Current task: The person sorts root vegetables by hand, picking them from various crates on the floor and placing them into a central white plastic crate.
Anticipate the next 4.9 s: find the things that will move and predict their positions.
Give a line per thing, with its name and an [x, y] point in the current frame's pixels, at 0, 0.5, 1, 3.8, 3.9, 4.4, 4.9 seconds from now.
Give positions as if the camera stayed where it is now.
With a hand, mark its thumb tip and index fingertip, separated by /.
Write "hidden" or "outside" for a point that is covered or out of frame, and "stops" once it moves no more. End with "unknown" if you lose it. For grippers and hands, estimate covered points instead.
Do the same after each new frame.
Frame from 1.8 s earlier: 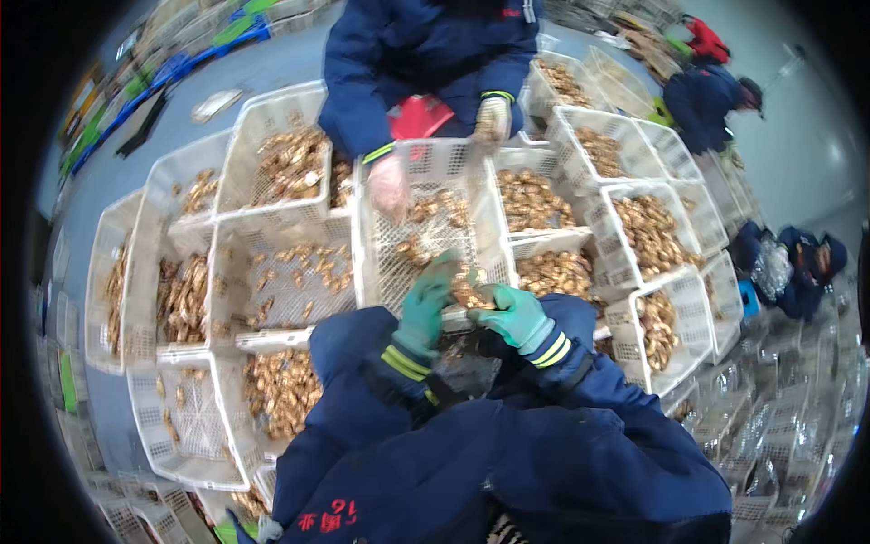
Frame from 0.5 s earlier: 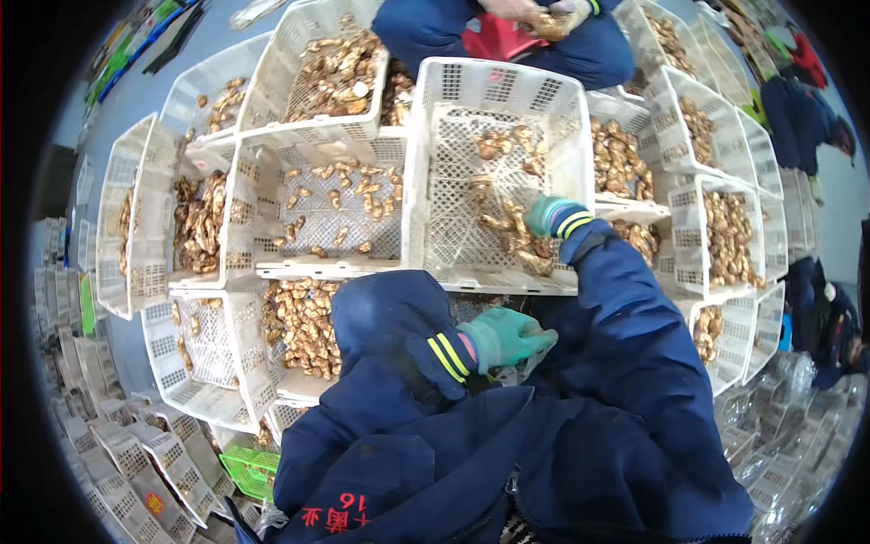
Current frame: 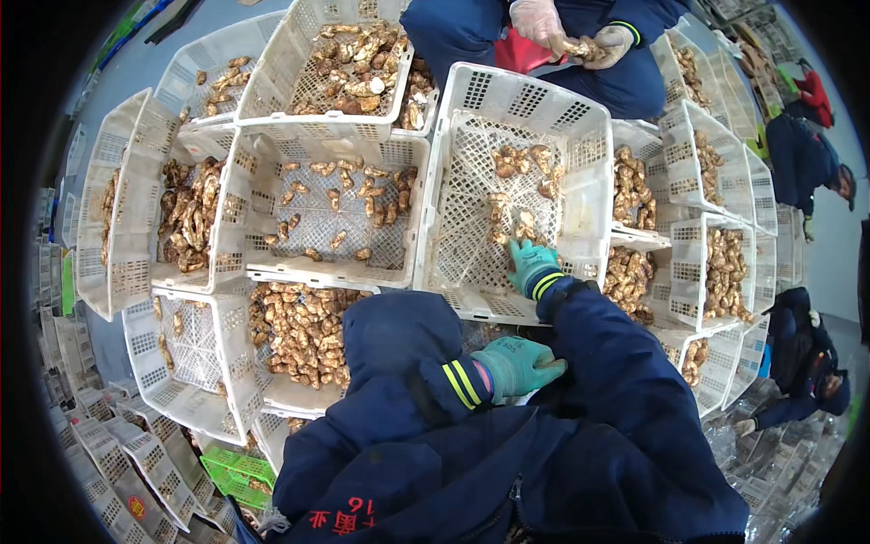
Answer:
large thick-capped mushroom: hidden hidden hidden [523, 240] [516, 241] [518, 242] [562, 249]
left hand: [563, 368]/[538, 373] [549, 327]/[540, 321] [548, 368]/[538, 356] [540, 384]/[530, 370] [541, 384]/[529, 372] [547, 375]/[532, 367] [531, 276]/[562, 306]
right hand: [510, 275]/[516, 244] [532, 248]/[526, 243] [503, 251]/[494, 226] [526, 248]/[529, 233] [518, 256]/[521, 240] [531, 251]/[539, 236] [574, 254]/[568, 222]

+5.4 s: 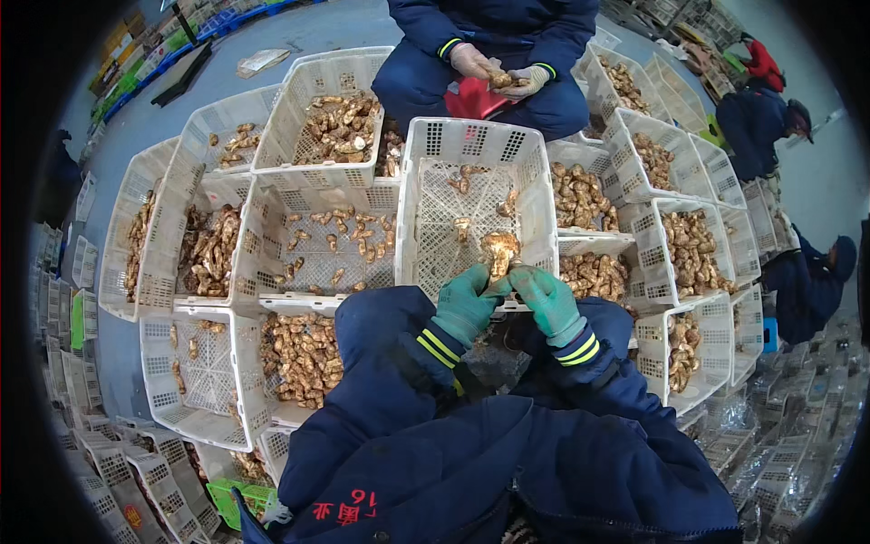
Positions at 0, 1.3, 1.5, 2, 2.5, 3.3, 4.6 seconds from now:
large thick-capped mushroom: [500, 253] [505, 270] [515, 268] [491, 236] [468, 218] [391, 125] hidden
left hand: [504, 292]/[487, 291] [478, 252]/[470, 235] [487, 260]/[494, 253] [531, 347]/[510, 348] [494, 276]/[490, 251] [521, 323]/[513, 314] [508, 320]/[499, 320]
right hand: [520, 278]/[512, 278] [516, 291]/[529, 286] [520, 278]/[537, 281] [499, 247]/[517, 248] [481, 239]/[498, 242] [437, 141]/[428, 148] [487, 276]/[494, 270]

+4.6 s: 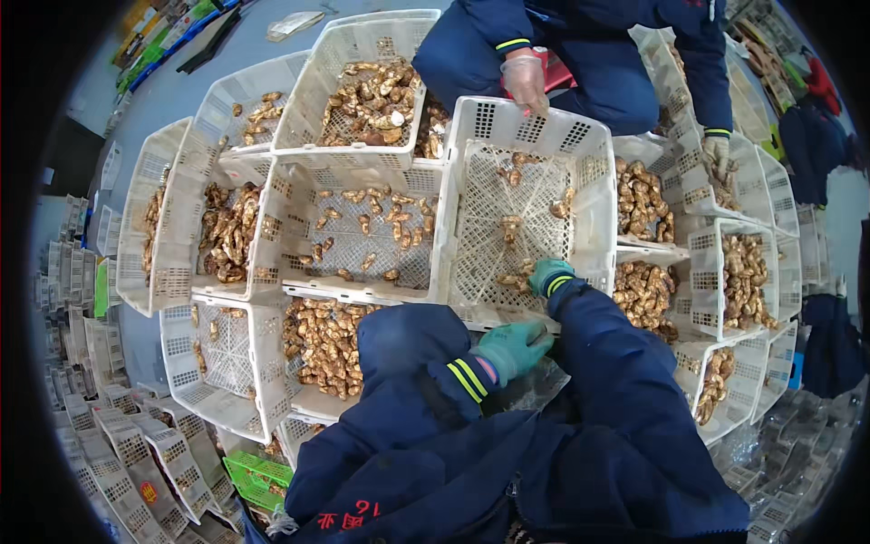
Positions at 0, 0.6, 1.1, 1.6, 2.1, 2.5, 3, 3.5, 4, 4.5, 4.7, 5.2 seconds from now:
tan stubby mushroom: [513, 282] [477, 273] [491, 294] [481, 265] [497, 270] [499, 263] [490, 260] [515, 255] [523, 257] [492, 251] [510, 262] [540, 260]
brown mushroom with pale stem: hidden [532, 283] [534, 286] [537, 289] [547, 289] [544, 267] [571, 296] [584, 307] [574, 315] [525, 283] [542, 279] [574, 273]
left hand: [546, 344]/[535, 339] [505, 285]/[518, 300] [516, 311]/[518, 309] [511, 281]/[519, 276] [522, 292]/[538, 301] [524, 296]/[522, 276] [526, 288]/[530, 282] [540, 303]/[550, 292] [543, 301]/[541, 303] [506, 291]/[504, 278] [523, 307]/[520, 294] [554, 313]/[561, 296]
right hand: [526, 277]/[534, 269] [533, 265]/[538, 260] [512, 290]/[516, 280] [552, 285]/[545, 261] [553, 295]/[549, 268] [547, 287]/[538, 274] [571, 293]/[565, 277] [595, 287]/[581, 278] [580, 297]/[575, 285] [509, 293]/[520, 289] [515, 291]/[530, 295] [555, 299]/[556, 283]

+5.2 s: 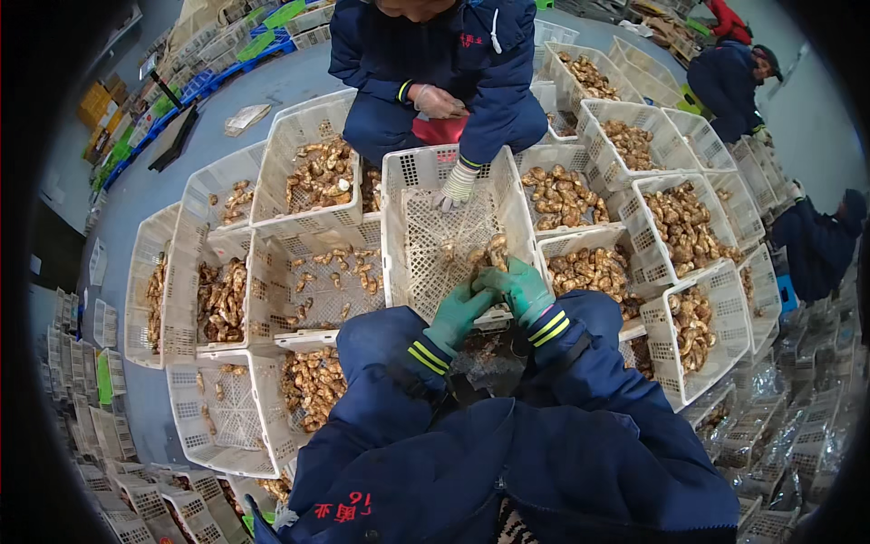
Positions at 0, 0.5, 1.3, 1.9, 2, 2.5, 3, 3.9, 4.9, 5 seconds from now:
tan stubby mushroom: [477, 258] [450, 271] [438, 251] [315, 281] [319, 290] hidden hidden hidden hidden hidden
brown mushroom with pale stem: [498, 253] [466, 269] [463, 277] [337, 303] [337, 313] hidden hidden hidden hidden hidden
round-capped slender mushroom: [447, 253] [447, 253] [447, 253] [447, 253] [447, 253] [447, 253] [447, 240] [475, 255] [457, 251] [467, 252]
left hand: [491, 290]/[497, 279] [461, 283]/[471, 278] [445, 266]/[456, 258] [316, 295]/[330, 286] [322, 297]/[330, 293] [320, 232]/[334, 218] [461, 293]/[472, 287] [485, 285]/[483, 285] [465, 282]/[478, 283] [466, 283]/[481, 276]
right hand: [489, 280]/[489, 268] [467, 298]/[472, 282] [502, 270]/[494, 252] [495, 284]/[488, 277] [495, 282]/[489, 275] [504, 250]/[505, 244] [450, 252]/[451, 239] [498, 263]/[484, 261] [503, 261]/[478, 261] [499, 266]/[477, 270]

